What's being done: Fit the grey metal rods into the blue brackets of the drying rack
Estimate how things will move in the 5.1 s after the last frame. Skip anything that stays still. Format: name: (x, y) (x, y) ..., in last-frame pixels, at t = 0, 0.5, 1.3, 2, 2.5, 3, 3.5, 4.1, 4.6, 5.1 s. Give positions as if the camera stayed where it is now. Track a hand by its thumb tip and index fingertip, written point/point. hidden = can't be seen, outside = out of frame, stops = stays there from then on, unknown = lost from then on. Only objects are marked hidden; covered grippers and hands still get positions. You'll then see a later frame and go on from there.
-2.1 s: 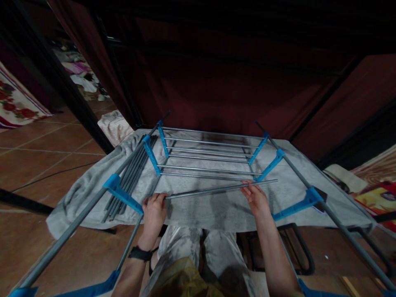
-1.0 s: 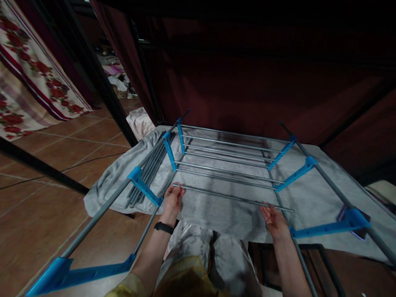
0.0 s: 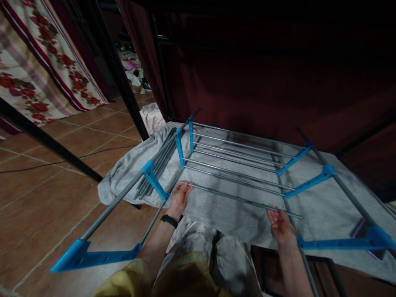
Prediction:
grey metal rod: (236, 198) (235, 198) (237, 189) (253, 187) (261, 190) (272, 202) (278, 205) (271, 185) (262, 187) (229, 184)
left hand: (189, 183)/(185, 186) (189, 184)/(186, 185) (189, 180)/(183, 183) (190, 187)/(190, 184) (200, 196)/(196, 197) (212, 224)/(207, 222) (235, 262)/(232, 256) (254, 251)/(255, 251) (240, 209)/(240, 206) (235, 188)/(233, 187)
right hand: (279, 210)/(278, 211) (275, 210)/(278, 213) (302, 194)/(299, 193) (358, 182)/(350, 183) (354, 177)/(354, 174) (340, 179)/(334, 176) (297, 189)/(291, 183) (261, 212)/(257, 203) (257, 217)/(256, 207) (257, 236)/(257, 230)

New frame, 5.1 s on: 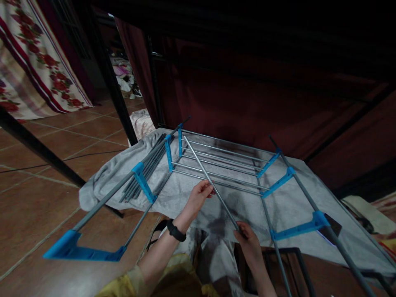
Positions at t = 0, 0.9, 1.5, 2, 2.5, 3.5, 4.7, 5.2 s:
grey metal rod: (212, 184) (206, 196) (206, 196) (205, 194) (215, 201) (214, 202) (208, 194) (206, 190)
left hand: (216, 186)/(214, 186) (191, 183)/(189, 183) (182, 186)/(180, 182) (179, 187)/(180, 184) (176, 186)/(174, 185) (170, 179)/(168, 178) (188, 178)/(184, 176) (200, 184)/(196, 180)
right hand: (235, 230)/(236, 225) (252, 226)/(250, 221) (261, 219)/(267, 218) (262, 213)/(265, 218) (263, 218)/(267, 220) (259, 220)/(260, 217) (254, 221)/(257, 221) (250, 220)/(252, 223)

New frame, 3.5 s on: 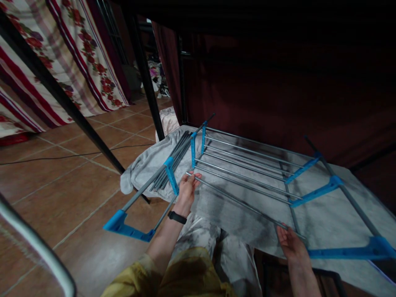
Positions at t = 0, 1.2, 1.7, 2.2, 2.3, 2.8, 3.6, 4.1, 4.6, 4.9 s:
grey metal rod: (237, 202) (231, 194) (229, 190) (226, 186) (225, 183) (217, 175) (214, 169) (216, 168) (215, 163) (216, 161)
left hand: (195, 174)/(193, 173) (214, 176)/(209, 173) (226, 182)/(221, 178) (227, 180)/(222, 176) (230, 183)/(225, 178) (234, 191)/(230, 183) (237, 196)/(232, 189) (241, 203)/(236, 195) (246, 208)/(240, 202) (246, 209)/(241, 203)
right hand: (286, 229)/(288, 227) (281, 230)/(284, 230) (276, 227)/(278, 231) (276, 233)/(280, 235) (272, 231)/(274, 233) (262, 229)/(261, 229) (253, 228)/(253, 227) (252, 226)/(250, 232) (253, 223)/(249, 230) (252, 224)/(250, 228)

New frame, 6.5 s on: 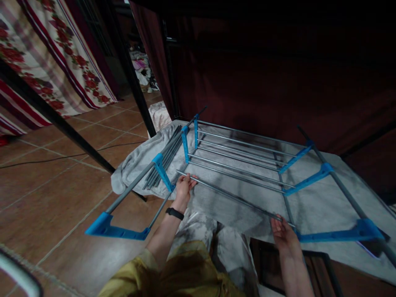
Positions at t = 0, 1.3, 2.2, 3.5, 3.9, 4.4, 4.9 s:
grey metal rod: (231, 196) (236, 196) (236, 197) (227, 192) (229, 193) (229, 192) (226, 183)
left hand: (190, 174)/(190, 177) (193, 179)/(189, 183) (196, 181)/(190, 183) (202, 184)/(200, 183) (209, 186)/(207, 184) (212, 184)/(208, 185) (218, 177)/(215, 176)
right hand: (280, 220)/(285, 219) (273, 211)/(277, 214) (272, 206)/(277, 215) (274, 206)/(277, 211) (274, 208)/(276, 212) stops

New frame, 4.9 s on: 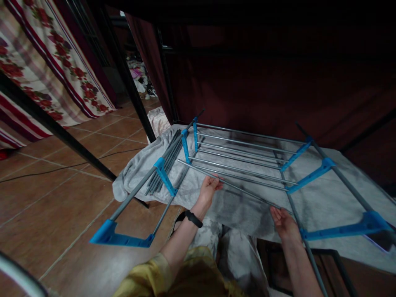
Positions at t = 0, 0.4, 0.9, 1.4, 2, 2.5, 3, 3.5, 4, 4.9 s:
grey metal rod: (229, 184) (226, 176) (216, 166) (211, 150) (237, 129) (261, 171) (241, 185) (236, 194) (242, 197) (243, 199)
left hand: (220, 178)/(217, 178) (224, 172)/(220, 170) (230, 176)/(226, 171) (236, 188)/(233, 182) (231, 190)/(231, 181) (219, 190)/(226, 184) (207, 195)/(216, 189) (208, 195)/(215, 192) stops
right hand: (279, 209)/(281, 210) (276, 213)/(282, 213) (260, 215)/(262, 214) (242, 213)/(243, 213) (242, 211)/(241, 209) (256, 205)/(254, 202) (266, 205)/(265, 201) (266, 201)/(267, 201) (272, 203)/(272, 202) (274, 205)/(273, 204)

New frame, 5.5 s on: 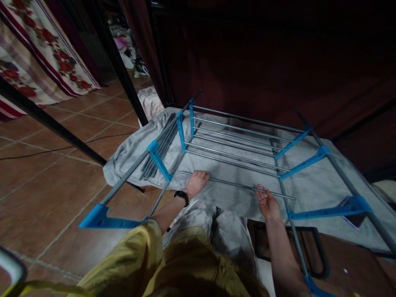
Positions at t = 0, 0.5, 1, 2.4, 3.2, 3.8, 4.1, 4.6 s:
grey metal rod: (235, 184) (230, 182) (228, 179) (226, 176) (234, 167) (234, 166) (229, 164) (226, 164)
left hand: (205, 179)/(209, 179) (202, 178)/(206, 175) (204, 177)/(205, 174) (200, 174)/(202, 171) (185, 158)/(186, 155) (185, 153)/(182, 152) (184, 151)/(182, 150) (193, 152)/(189, 150)
right hand: (265, 191)/(265, 190) (266, 188)/(266, 189) (270, 187)/(271, 188) (273, 185)/(276, 191) (279, 176)/(281, 177) (285, 177)/(290, 178) (283, 178)/(287, 177) (274, 181)/(279, 180)

